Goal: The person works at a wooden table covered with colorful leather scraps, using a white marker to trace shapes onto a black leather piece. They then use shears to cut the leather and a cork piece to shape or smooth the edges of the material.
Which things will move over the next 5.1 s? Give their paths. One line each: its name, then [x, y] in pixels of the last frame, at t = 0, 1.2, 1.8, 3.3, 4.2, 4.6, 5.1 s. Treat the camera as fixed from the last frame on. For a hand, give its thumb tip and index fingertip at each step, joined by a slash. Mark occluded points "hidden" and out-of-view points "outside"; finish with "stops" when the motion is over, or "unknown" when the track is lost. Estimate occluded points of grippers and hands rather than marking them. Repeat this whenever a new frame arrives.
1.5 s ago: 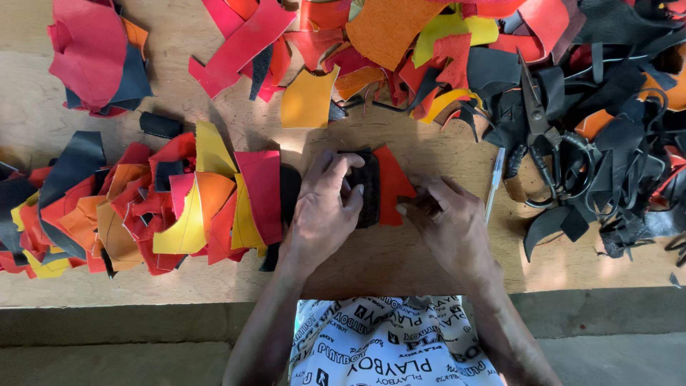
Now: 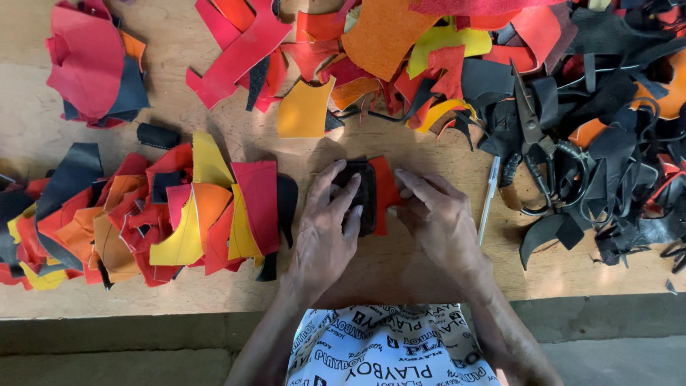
red-orange notched leather piece: [386, 194] [383, 197] [386, 198] [385, 200] [386, 198] [381, 193] [380, 179]
left hand: [358, 211]/[357, 177] [351, 236]/[357, 187] [353, 244]/[358, 188] [350, 245]/[358, 189] [352, 241]/[359, 188] [353, 242]/[356, 200] [384, 237]/[373, 191]
right hand: [394, 213]/[398, 171] [385, 238]/[387, 167] [384, 238]/[394, 184] [389, 240]/[387, 189] [386, 242]/[389, 191] [387, 239]/[385, 196] [412, 249]/[391, 201]

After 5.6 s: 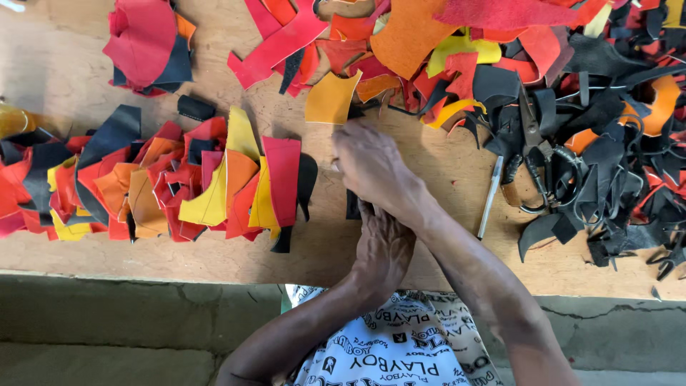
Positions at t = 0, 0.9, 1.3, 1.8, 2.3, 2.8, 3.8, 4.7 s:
white marker pen: [490, 196] [493, 199] [498, 173] [362, 156] [342, 173] [352, 147] [341, 161] [375, 101]
left hand: [399, 247]/[404, 208] [356, 191]/[370, 170] [375, 206]/[387, 185] [406, 231]/[400, 202] [393, 262]/[420, 231] [413, 249]/[417, 221] [386, 265]/[420, 245] [388, 214]/[385, 184]
right hand: [338, 162]/[341, 151] [467, 224]/[498, 211] [467, 212]/[473, 204] [350, 190]/[354, 177] [341, 202]/[341, 191] [345, 176]/[346, 168] [345, 192]/[344, 183] [353, 139]/[364, 131]

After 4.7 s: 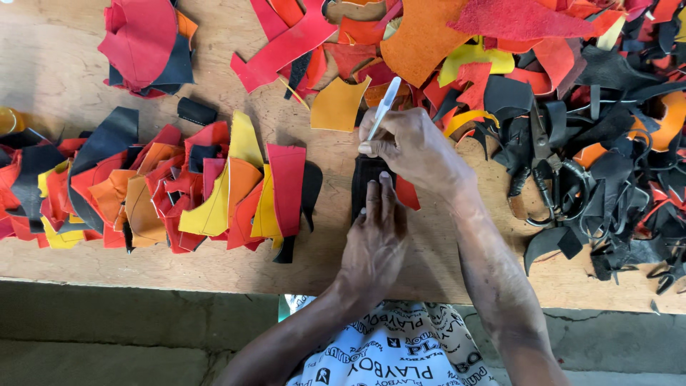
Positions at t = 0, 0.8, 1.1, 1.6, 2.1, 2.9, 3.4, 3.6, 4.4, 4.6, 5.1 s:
white marker pen: [382, 110] [421, 140] [432, 144] [442, 148] [444, 170] [444, 248] [442, 251] [446, 249] [421, 259] [429, 262] [491, 202]
left hand: [390, 225]/[387, 194] [387, 225]/[388, 194] [385, 226]/[391, 194] [380, 220]/[388, 193] [382, 210]/[391, 185] [377, 214]/[392, 179] [377, 214]/[392, 179] [377, 212]/[391, 180] [376, 214]/[390, 179] [375, 214]/[390, 180] [373, 233]/[389, 176]
right hand: [358, 149]/[369, 141] [389, 160]/[394, 153] [397, 160]/[401, 153] [403, 163]/[411, 154] [411, 179]/[413, 170] [406, 236]/[407, 226] [411, 237]/[402, 226] [416, 236]/[405, 228] [396, 242]/[379, 230] [398, 244]/[381, 233] [436, 223]/[447, 214]

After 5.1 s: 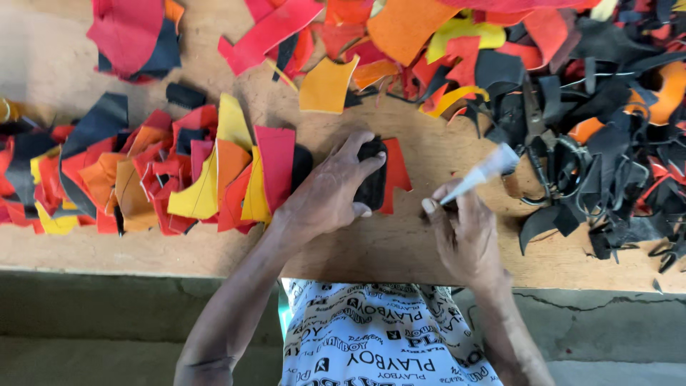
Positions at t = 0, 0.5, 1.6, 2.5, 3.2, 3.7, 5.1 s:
black rectangular template: [369, 176] [370, 178] [363, 130] [422, 101] stops
red-orange notched leather piece: [396, 173] [396, 173] [396, 173] [403, 172] [367, 215] [350, 167] [342, 198]
black leather piece: [358, 167] [358, 167] [358, 167] [369, 182] [366, 182] [343, 157] [332, 192]
white marker pen: [477, 176] [441, 153] [446, 159] stops
left hand: [367, 217]/[380, 159] [367, 210]/[383, 157] [375, 100]/[366, 87] [367, 189]/[348, 147] [345, 183]/[360, 150] [335, 210]/[329, 153] [303, 183]/[296, 174]
right hand: [430, 205]/[439, 195] [447, 190]/[461, 174] [440, 187]/[451, 173] [393, 189]/[416, 140] [385, 211]/[379, 203] [359, 187]/[344, 146] [360, 186]/[347, 175]

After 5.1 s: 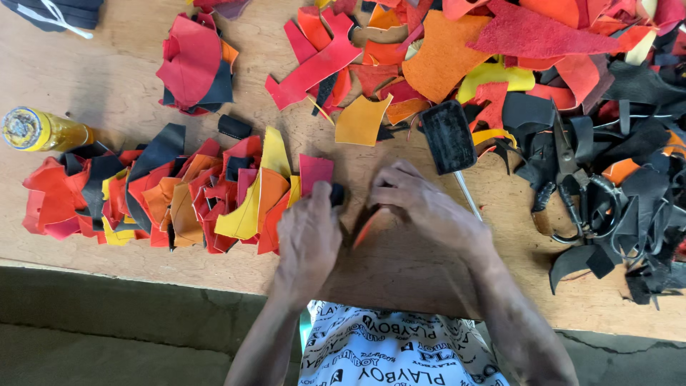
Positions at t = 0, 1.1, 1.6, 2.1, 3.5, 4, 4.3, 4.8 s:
black rectangular template: [448, 137] [448, 137] [457, 140] [469, 153] [450, 216] stops
red-orange notched leather piece: [368, 225] [324, 191] [323, 214] stops
black leather piece: [359, 220] [307, 193] [308, 217] stops
large orange leather piece: [443, 58] [443, 58] [443, 58] [468, 56] [392, 175] [407, 169] [407, 170] [400, 166]
curved yellow leather scrap: [492, 135] [492, 135] [492, 135] [492, 135] [492, 135] [492, 135] [487, 143] [497, 109]
left hand: [332, 209]/[326, 200] [346, 223]/[342, 205] [460, 169]/[462, 143] [432, 86]/[433, 52] [377, 172]/[370, 157] [384, 174]/[372, 152] [381, 174]/[371, 156] [377, 167]/[374, 149]
right hand: [386, 214]/[374, 204] [401, 212]/[393, 194] [505, 208]/[512, 181] [478, 178]/[497, 165] [476, 214]/[475, 203] [490, 180]/[501, 157] [463, 165]/[503, 134] [520, 143]/[564, 128]

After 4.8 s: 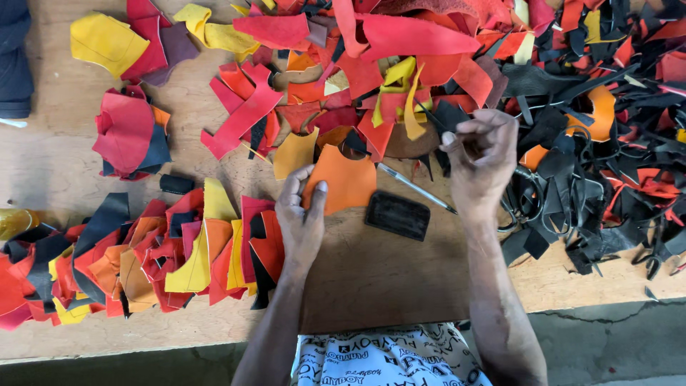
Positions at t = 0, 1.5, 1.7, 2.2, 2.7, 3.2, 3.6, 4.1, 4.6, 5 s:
black rectangular template: [398, 216] [366, 200] [362, 196] [351, 195] [348, 189] [349, 190] [413, 147] [409, 151] [389, 167] [361, 183]
large orange leather piece: [341, 180] [351, 198] [351, 193] [350, 189] [346, 184] [345, 183] [344, 181] [344, 195] [337, 175] [337, 179]
left hand: [323, 185]/[317, 169] [314, 174]/[337, 170] [317, 174]/[346, 168] [339, 194]/[340, 163] [337, 189]/[335, 159] [327, 182]/[339, 165] [295, 170]/[332, 159] [310, 175]/[329, 179] [306, 172]/[328, 159] [313, 179]/[336, 163]
right hand: [442, 138]/[474, 118] [385, 196]/[387, 191] [377, 196]/[382, 188] [417, 169]/[411, 159] [392, 190]/[405, 177] [363, 210]/[380, 187] [426, 168]/[432, 163] [427, 170]/[430, 166] [409, 183]/[412, 177] [380, 195]/[386, 192]

